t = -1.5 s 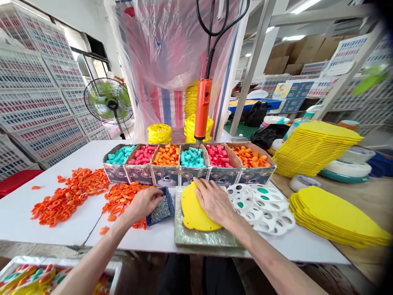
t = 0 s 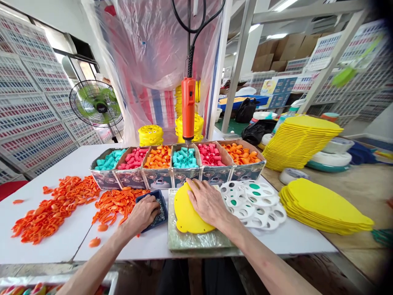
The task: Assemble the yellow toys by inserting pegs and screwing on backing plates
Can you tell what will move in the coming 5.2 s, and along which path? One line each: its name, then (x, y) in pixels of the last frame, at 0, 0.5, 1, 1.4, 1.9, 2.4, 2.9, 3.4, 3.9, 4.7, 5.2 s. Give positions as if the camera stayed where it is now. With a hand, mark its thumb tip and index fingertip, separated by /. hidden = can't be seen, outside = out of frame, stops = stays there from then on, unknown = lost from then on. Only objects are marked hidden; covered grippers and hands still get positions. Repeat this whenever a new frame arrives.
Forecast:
orange electric screwdriver: (189, 109) (189, 109) (189, 109) (189, 109) (190, 115) (192, 121) (193, 132) (198, 134) (203, 124) (193, 133) (193, 136)
left hand: (160, 208)/(159, 214) (158, 204)/(161, 210) (158, 200)/(159, 206) (164, 195)/(167, 201) (173, 198)/(178, 202) (185, 203)/(188, 211) (187, 204)/(190, 208) (185, 196)/(187, 201) (188, 184)/(190, 190) stops
right hand: (190, 190)/(188, 179) (191, 190)/(187, 178) (194, 181)/(192, 172) (184, 133)/(191, 116) (174, 125)/(178, 112) (174, 133)/(178, 123) (176, 141)/(181, 131) (183, 142)/(185, 129) (189, 131)/(194, 123) (182, 140)/(186, 133) (180, 145)/(184, 139)

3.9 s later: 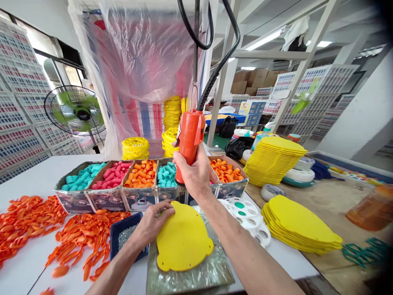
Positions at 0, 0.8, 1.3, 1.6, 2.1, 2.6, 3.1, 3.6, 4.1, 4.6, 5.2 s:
orange electric screwdriver: (189, 146) (179, 153) (179, 156) (185, 148) (193, 148) (194, 149) (192, 151) (206, 155) (204, 160) (204, 161) (203, 164)
left hand: (173, 208)/(175, 214) (174, 208)/(176, 215) (174, 208)/(176, 214) (170, 207)/(172, 211) (176, 214)/(178, 216) (179, 215)/(180, 220) (184, 217)/(185, 222) (192, 227)/(195, 231) (194, 230)/(197, 236) stops
right hand: (175, 152)/(180, 144) (167, 160)/(171, 153) (165, 165)/(170, 158) (169, 157)/(173, 147) (175, 156)/(182, 142) (177, 156)/(183, 144) (176, 161)/(182, 150) (192, 164)/(197, 153) (191, 169)/(194, 157) (190, 171)/(193, 158) (190, 175)/(195, 161)

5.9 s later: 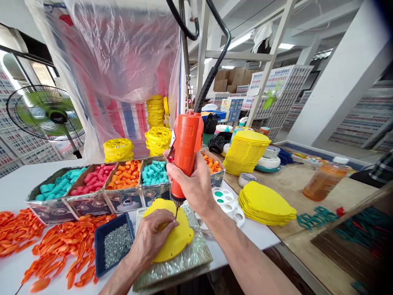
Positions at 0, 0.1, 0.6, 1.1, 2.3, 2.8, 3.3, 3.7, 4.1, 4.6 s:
orange electric screwdriver: (185, 154) (184, 156) (182, 159) (182, 161) (194, 173) (195, 179) (201, 164) (205, 150) (200, 156) (201, 155)
left hand: (175, 222)/(177, 226) (176, 222)/(177, 227) (177, 222)/(178, 227) (180, 225)/(184, 227) (191, 215)/(198, 214) unknown
right hand: (167, 166)/(172, 150) (165, 168)/(171, 152) (165, 170)/(170, 153) (167, 176)/(171, 159) (179, 187)/(183, 175) (179, 195)/(184, 189) (182, 182)/(186, 166) (185, 163)/(191, 144) (180, 169)/(187, 154) (182, 168)/(188, 151)

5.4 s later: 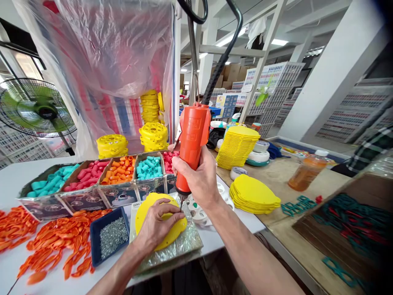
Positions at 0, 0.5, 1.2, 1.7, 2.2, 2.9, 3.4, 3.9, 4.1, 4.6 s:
orange electric screwdriver: (191, 147) (189, 149) (181, 161) (164, 184) (163, 190) (165, 154) (159, 160) (139, 177) (132, 188) (131, 195)
left hand: (183, 214)/(184, 216) (183, 215)/(182, 218) (168, 209)/(172, 211) (167, 214)/(173, 205) (164, 211)/(173, 211) (163, 224)/(160, 229) (161, 228)/(163, 229) (156, 260)/(156, 220) (156, 255)/(158, 223) (156, 251)/(154, 234)
right hand: (172, 159)/(179, 142) (169, 160)/(176, 145) (162, 176)/(165, 161) (147, 202)/(150, 185) (145, 210)/(149, 195) (143, 170)/(152, 154) (139, 175)/(145, 161) (118, 197)/(126, 180) (110, 211)/(119, 191) (110, 220)/(117, 205)

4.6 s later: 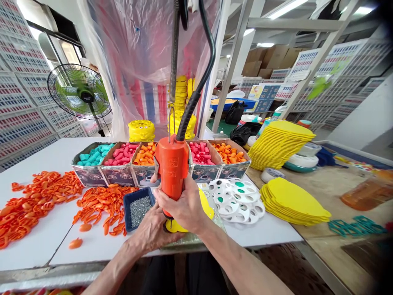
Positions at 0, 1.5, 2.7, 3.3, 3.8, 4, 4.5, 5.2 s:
orange electric screwdriver: (171, 175) (203, 154) (203, 153) (201, 151) (189, 142) (184, 147) (181, 153) (172, 144)
left hand: (181, 230)/(180, 215) (149, 210)/(150, 213) (147, 206)/(149, 205) (147, 205)/(149, 202) (165, 217)/(165, 220) (167, 219)/(167, 220) (170, 219)/(171, 222) (173, 208)/(167, 191)
right hand: (153, 193)/(158, 181) (184, 165)/(190, 150) (184, 164)/(190, 148) (181, 161)/(186, 146) (167, 152)/(174, 136) (163, 157)/(170, 141) (161, 163)/(168, 146) (157, 154)/(163, 143)

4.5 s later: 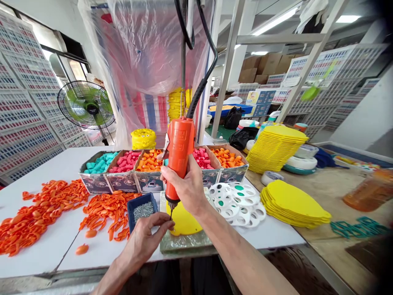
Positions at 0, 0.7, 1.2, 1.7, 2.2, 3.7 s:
orange electric screwdriver: (179, 159) (172, 152) (170, 155) (170, 157) (182, 146) hidden
round yellow toy with backing plate: (187, 211) (187, 211) (187, 211) (187, 211) (187, 211) (40, 261)
left hand: (172, 222)/(173, 225) (175, 212)/(170, 196) (175, 213)/(169, 198) (175, 213)/(170, 198) (175, 212)/(169, 195) (2, 279)/(14, 269)
right hand: (162, 168)/(167, 153) (158, 160)/(164, 151) (157, 164)/(162, 153) (158, 167)/(162, 155) (167, 156)/(172, 143) unknown

